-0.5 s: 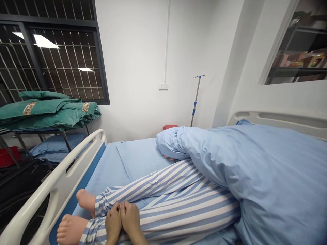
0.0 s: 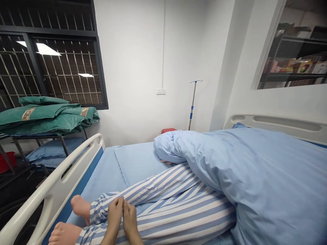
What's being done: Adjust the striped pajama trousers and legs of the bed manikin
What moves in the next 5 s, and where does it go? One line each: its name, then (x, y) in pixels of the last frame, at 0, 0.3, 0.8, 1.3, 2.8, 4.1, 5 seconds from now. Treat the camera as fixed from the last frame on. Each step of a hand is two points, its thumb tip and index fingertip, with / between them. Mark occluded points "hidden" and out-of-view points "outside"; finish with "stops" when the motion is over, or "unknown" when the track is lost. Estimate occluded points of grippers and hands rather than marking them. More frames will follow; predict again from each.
manikin leg in striped pajama trousers: (152, 226) (149, 225) (145, 228) (147, 227) (141, 232) (149, 236) (148, 230)
left hand: (122, 197)/(123, 207) (123, 207)/(125, 213) (126, 217)/(128, 214) (129, 208)/(131, 210) (141, 205)/(142, 213) (141, 209)/(141, 211) (146, 195)/(148, 206)
right hand: (125, 199)/(120, 212) (125, 200)/(121, 213) (122, 200)/(121, 210) (134, 202)/(129, 213) (162, 235)/(157, 243) (143, 199)/(142, 210) (152, 200)/(153, 213)

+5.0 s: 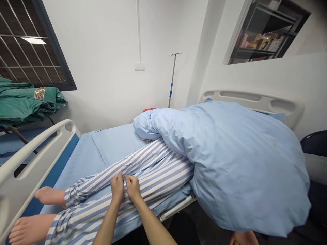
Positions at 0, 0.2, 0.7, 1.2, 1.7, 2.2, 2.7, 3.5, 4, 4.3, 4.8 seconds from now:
manikin leg in striped pajama trousers: (123, 199) (121, 199) (120, 200) (122, 203) (124, 202) (122, 201) (127, 199) (132, 196) (131, 198) (132, 197) (139, 192)
left hand: (121, 172)/(123, 181) (124, 179)/(127, 184) (125, 178)/(127, 184) (128, 178)/(129, 184) (133, 165)/(134, 173) (134, 174)/(136, 177) (136, 175)/(138, 179) (144, 171)/(146, 177) (144, 173)/(146, 176) (144, 172)/(147, 178) (153, 160)/(154, 167)
right hand: (127, 176)/(128, 185) (126, 176)/(127, 185) (129, 167)/(133, 176) (134, 171)/(135, 180) (136, 168)/(137, 177) (135, 166)/(136, 176) (143, 169)/(142, 177) (146, 167)/(145, 176) (146, 168)/(146, 173) (150, 169)/(150, 175) (157, 162)/(155, 171)

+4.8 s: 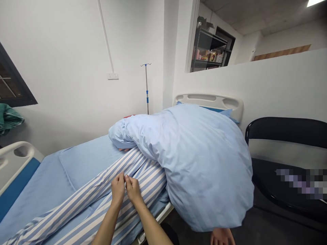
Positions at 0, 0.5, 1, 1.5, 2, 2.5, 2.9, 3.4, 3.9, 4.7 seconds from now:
manikin leg in striped pajama trousers: (103, 220) (95, 231) (98, 226) (100, 222) (96, 233) (99, 232) (97, 230) (97, 227) (90, 234) (77, 239)
left hand: (123, 174)/(124, 182) (124, 185)/(127, 186) (126, 183)/(129, 188) (128, 170)/(132, 176) (132, 177)/(136, 178) (134, 177)/(137, 180) (120, 187)/(123, 195) outside outside (28, 242)/outside
right hand: (126, 177)/(125, 188) (124, 179)/(125, 188) (129, 175)/(129, 184) (134, 168)/(135, 179) (132, 172)/(134, 180) (136, 170)/(139, 178) (136, 171)/(138, 179) (135, 173)/(139, 180) (74, 219)/(81, 229) outside

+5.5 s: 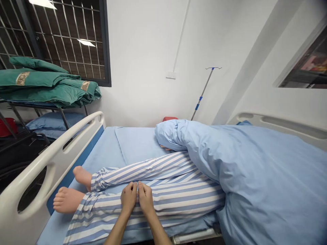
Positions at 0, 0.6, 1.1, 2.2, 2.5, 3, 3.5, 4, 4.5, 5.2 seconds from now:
manikin leg in striped pajama trousers: (147, 204) (165, 201) (182, 200) (161, 211) (147, 211) (129, 215) (124, 211) (143, 202) (166, 200) (193, 198)
left hand: (135, 182)/(133, 191) (161, 185)/(159, 194) (178, 182)/(177, 191) (129, 183)/(126, 192) (110, 189)/(111, 194) (109, 188)/(111, 191) (113, 181)/(115, 188) (137, 181)/(137, 189) (160, 183)/(160, 192) (181, 186)/(181, 193)
right hand: (139, 183)/(140, 195) (166, 181)/(165, 191) (185, 183)/(181, 191) (195, 181)/(193, 187) (191, 181)/(191, 187) (114, 188)/(114, 198) (114, 180)/(115, 190) (140, 180)/(139, 190) (165, 180)/(164, 190) (192, 178)/(189, 187)

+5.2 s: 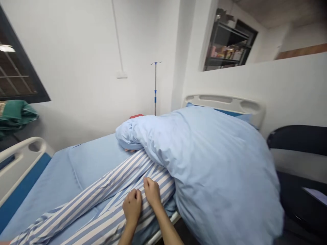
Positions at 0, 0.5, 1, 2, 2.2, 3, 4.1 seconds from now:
manikin leg in striped pajama trousers: (110, 221) outside outside stops
left hand: (137, 191)/(138, 198) (159, 241)/(155, 224) unknown
right hand: (143, 178)/(143, 188) (141, 183)/(142, 189) (135, 197)/(131, 208) (127, 222)/(97, 222) (120, 233)/(85, 231) outside unknown

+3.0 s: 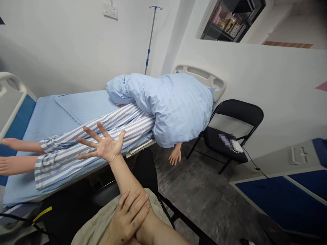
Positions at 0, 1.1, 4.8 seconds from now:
left hand: (149, 242)/(150, 206) (89, 205)/(100, 197) (91, 240)/(97, 229)
right hand: (117, 129)/(97, 127) (137, 155)/(99, 158) outside

